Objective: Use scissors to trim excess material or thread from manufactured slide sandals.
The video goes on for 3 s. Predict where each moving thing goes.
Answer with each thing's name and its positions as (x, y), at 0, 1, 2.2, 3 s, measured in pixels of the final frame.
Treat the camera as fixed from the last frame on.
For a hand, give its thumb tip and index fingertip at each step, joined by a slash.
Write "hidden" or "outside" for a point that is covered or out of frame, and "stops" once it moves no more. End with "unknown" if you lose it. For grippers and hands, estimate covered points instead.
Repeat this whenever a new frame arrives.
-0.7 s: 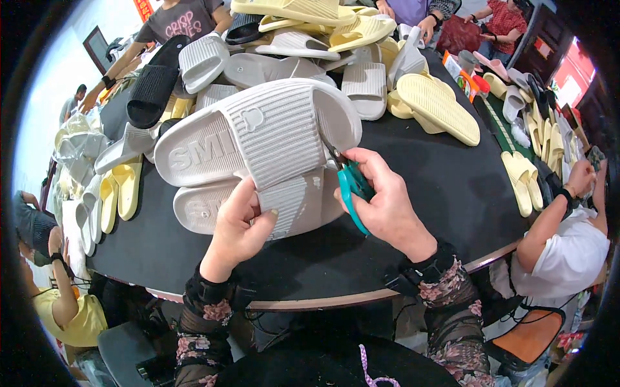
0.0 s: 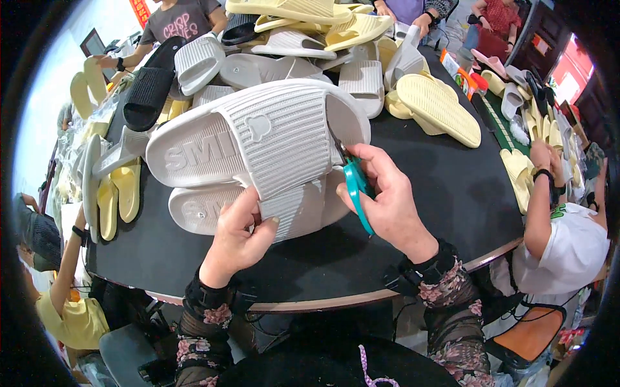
light gray ribbed slide sandal: (260, 133) (270, 156) (266, 132) (418, 104)
light gray ribbed slide sandal: (276, 206) (281, 220) (272, 200) (441, 189)
teal-handled scissors: (354, 180) (343, 176) (360, 151) hidden
left hand: (270, 219)/(272, 182) (267, 200)/(262, 174) (229, 184)/(238, 156) (438, 126)/(430, 98)
right hand: (340, 188)/(350, 153) (331, 184)/(339, 149) (350, 153)/(360, 132) (327, 206)/(318, 187)

